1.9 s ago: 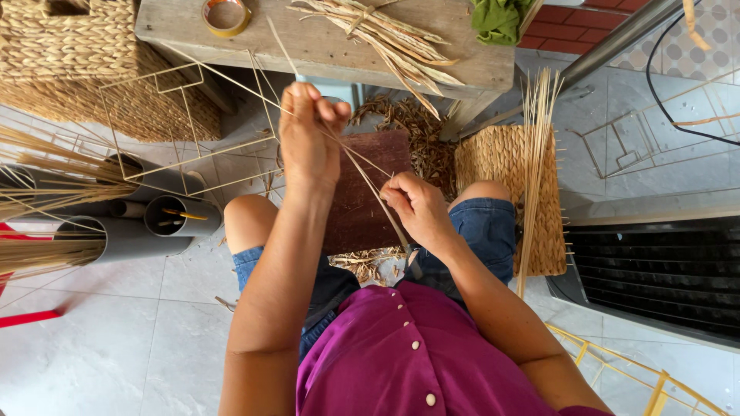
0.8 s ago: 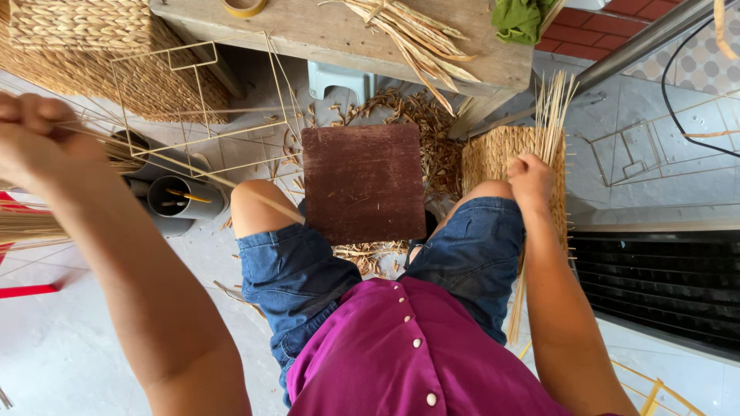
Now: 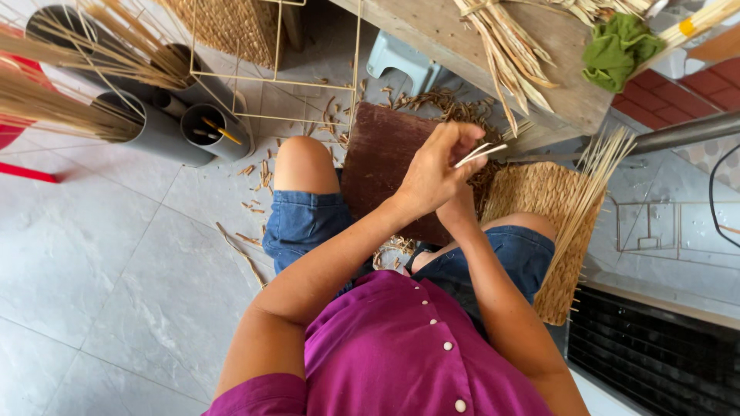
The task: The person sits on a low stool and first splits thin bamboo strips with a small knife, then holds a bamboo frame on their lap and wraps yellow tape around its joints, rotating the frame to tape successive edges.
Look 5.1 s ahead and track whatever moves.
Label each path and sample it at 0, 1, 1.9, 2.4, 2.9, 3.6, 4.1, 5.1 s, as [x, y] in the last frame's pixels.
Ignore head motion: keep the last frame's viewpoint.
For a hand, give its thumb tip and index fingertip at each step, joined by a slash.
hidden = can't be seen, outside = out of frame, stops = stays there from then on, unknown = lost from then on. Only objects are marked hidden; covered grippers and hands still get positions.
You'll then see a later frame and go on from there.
box-shaped thin rod frame: [283, 64] [283, 64] [283, 64] [283, 64] [284, 56] outside [422, 129] [441, 183]
few thin bamboo strips: [476, 155] [110, 54] [154, 73] hidden hidden hidden hidden hidden
left hand: [483, 159]/[476, 134] [128, 31]/[123, 40] [189, 70]/[190, 69] [184, 91]/[162, 81] [209, 75]/[221, 80] [108, 37]/[154, 74] [427, 253]/[422, 243] [308, 90]/[320, 82]
right hand: [433, 177]/[436, 170] [534, 243]/[529, 234] [535, 252]/[529, 246] [529, 247]/[523, 241] [517, 240]/[513, 233] [496, 224]/[493, 215] [593, 243]/[579, 220] [639, 243]/[624, 229]

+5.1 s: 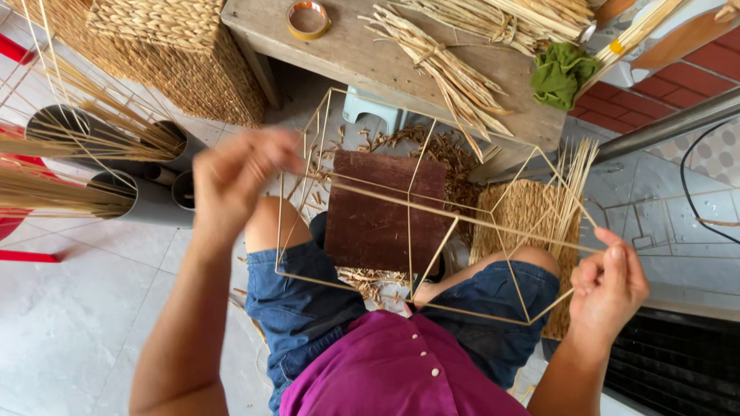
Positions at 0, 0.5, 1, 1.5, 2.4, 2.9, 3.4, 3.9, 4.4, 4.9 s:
box-shaped thin rod frame: [422, 214] [429, 233] [421, 236] [411, 219] [426, 207] stops
roll of yellow tape: [308, 20] [308, 20] [299, 28] [263, 27] [523, 246] [513, 257] [493, 296] [372, 280] [351, 247] [361, 247]
left hand: [278, 153]/[289, 144] [318, 73]/[315, 56] [313, 76]/[314, 61] [233, 50]/[230, 55] [473, 282]/[478, 263] [467, 276]/[489, 240] [441, 287]/[435, 278] [281, 221]/[276, 223] [280, 201]/[281, 202] [291, 209]/[301, 213]
right hand: [617, 247]/[601, 235] [613, 302]/[595, 280] [610, 304]/[594, 281] [586, 275]/[580, 254] [477, 270]/[486, 253] [477, 297]/[492, 290] [479, 332]/[499, 320] [395, 311]/[403, 301] [383, 265]/[387, 262] [386, 261]/[389, 260]

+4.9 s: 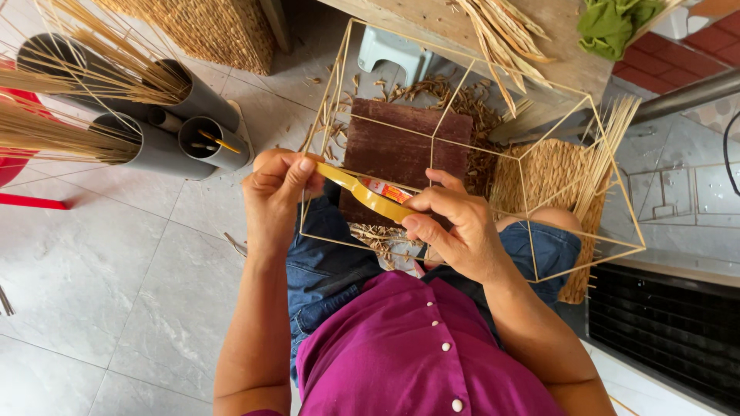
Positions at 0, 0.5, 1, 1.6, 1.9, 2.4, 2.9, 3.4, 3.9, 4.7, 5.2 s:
box-shaped thin rod frame: [457, 159] [452, 159] [447, 166] [446, 165] [465, 163] [456, 160] [455, 163] [450, 161] [456, 163] [419, 175] [462, 186]
roll of yellow tape: [391, 200] [563, 254] [661, 265] [646, 257] [634, 250] [660, 254] [660, 254] [660, 254] [660, 254] [624, 283] [559, 317]
left hand: [307, 160]/[317, 165] [279, 160]/[295, 165] [233, 157]/[248, 179] [232, 157]/[248, 172] [256, 157]/[248, 154] [312, 167]/[312, 161] [380, 189]/[350, 187] [364, 200]/[343, 188] [493, 233]/[512, 210] [605, 289]/[579, 263] [530, 351]/[481, 307]
right hand: [409, 218]/[411, 217] [624, 286]/[589, 266] [647, 279]/[675, 287] [615, 258]/[638, 269] [620, 254]/[636, 253] [484, 218]/[485, 205] [415, 205]/[420, 195] [484, 234]/[494, 216] [558, 244]/[578, 218] [614, 264]/[613, 255] [553, 281]/[559, 271]

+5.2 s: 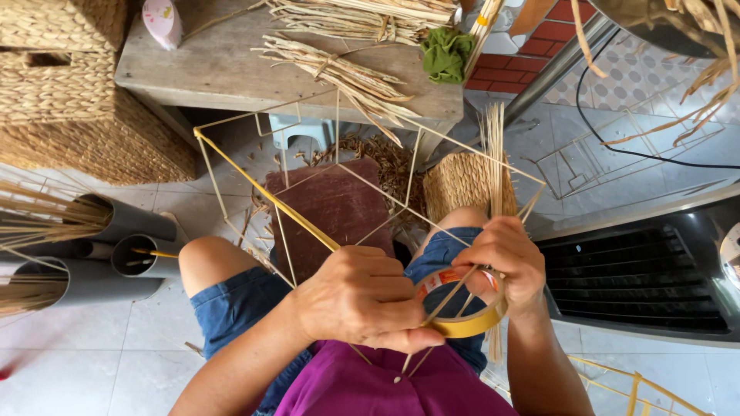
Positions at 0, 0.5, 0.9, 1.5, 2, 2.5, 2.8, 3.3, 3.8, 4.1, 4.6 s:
box-shaped thin rod frame: [358, 220] [366, 242] [361, 261] [358, 264] [351, 255] [353, 253] [351, 256] [350, 258] [354, 250] stops
roll of yellow tape: [459, 300] [377, 334] [348, 382] [456, 396] [550, 277] [535, 268] [528, 264] [515, 279] stops
left hand: [443, 340]/[391, 316] [338, 345]/[326, 315] [304, 383]/[305, 357] [311, 368]/[303, 353] [281, 361]/[273, 358] [275, 359]/[267, 364] [275, 356]/[270, 359] [295, 356]/[298, 347] [354, 330]/[339, 337] [323, 343]/[314, 340] [339, 335]/[333, 328]
right hand: [454, 272]/[462, 263] [390, 303]/[399, 295] [367, 347]/[365, 334] outside/[494, 393] [538, 292]/[570, 285] [513, 271]/[545, 273] [508, 267]/[537, 265] [436, 292]/[433, 277] [368, 326]/[361, 312] [414, 300]/[404, 288] [354, 330]/[349, 305]

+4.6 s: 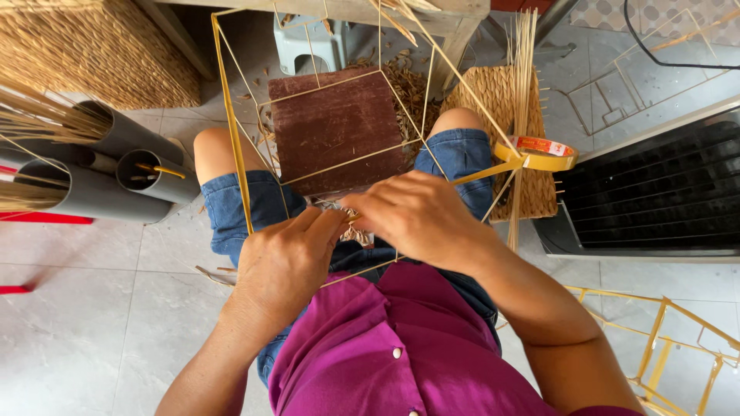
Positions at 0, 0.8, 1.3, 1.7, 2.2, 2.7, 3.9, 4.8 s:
box-shaped thin rod frame: [358, 139] [356, 114] [340, 153] [375, 151] [353, 131] [352, 125] [336, 160] [344, 130]
roll of yellow tape: [539, 153] [540, 149] [508, 211] [398, 182] [224, 191] [290, 213] [575, 126] [553, 109]
left hand: [342, 230]/[335, 224] [506, 169]/[507, 151] [483, 256]/[460, 228] [361, 214]/[340, 204] [198, 193]/[199, 183] [226, 227]/[224, 205] [154, 227]/[160, 239] [218, 201]/[216, 202]
right hand: [358, 230]/[353, 203] [528, 170]/[543, 127] [509, 208]/[509, 197] [420, 186]/[428, 164] [273, 228]/[276, 200] [347, 292]/[342, 244] [558, 157]/[592, 152] [424, 165]/[423, 157]

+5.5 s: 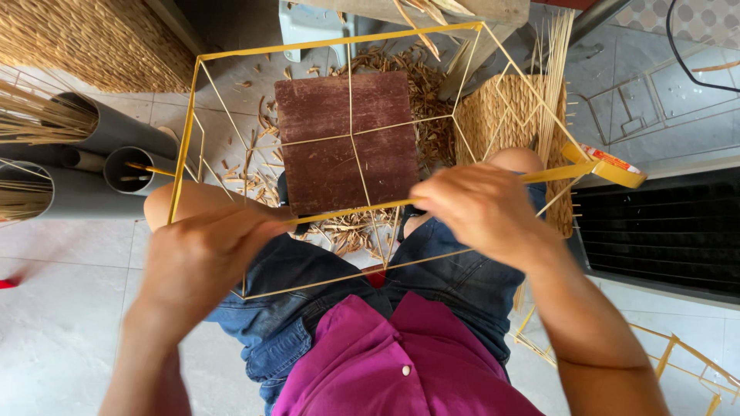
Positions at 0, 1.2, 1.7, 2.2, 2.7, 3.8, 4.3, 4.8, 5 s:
box-shaped thin rod frame: [364, 156] [360, 159] [361, 154] [350, 153] [353, 181] [412, 183] [397, 180] [385, 188] [386, 180]
roll of yellow tape: [609, 165] [609, 165] [609, 165] [595, 164] [624, 240] [366, 286] [398, 345] [661, 241] [654, 233]
left hand: [281, 227]/[269, 228] [274, 221]/[247, 233] [364, 196]/[332, 215] [535, 184]/[543, 169] [600, 251]/[564, 242] [318, 266]/[321, 258] [324, 321]/[324, 289] [305, 304]/[296, 295] [300, 300]/[290, 292]
right hand: [417, 206]/[423, 200] [456, 179]/[474, 182] [423, 185]/[433, 180] [594, 175]/[627, 141] [596, 235]/[608, 232] [383, 279]/[406, 268] outside/[435, 344] [630, 269]/[685, 258] [618, 243]/[672, 247]

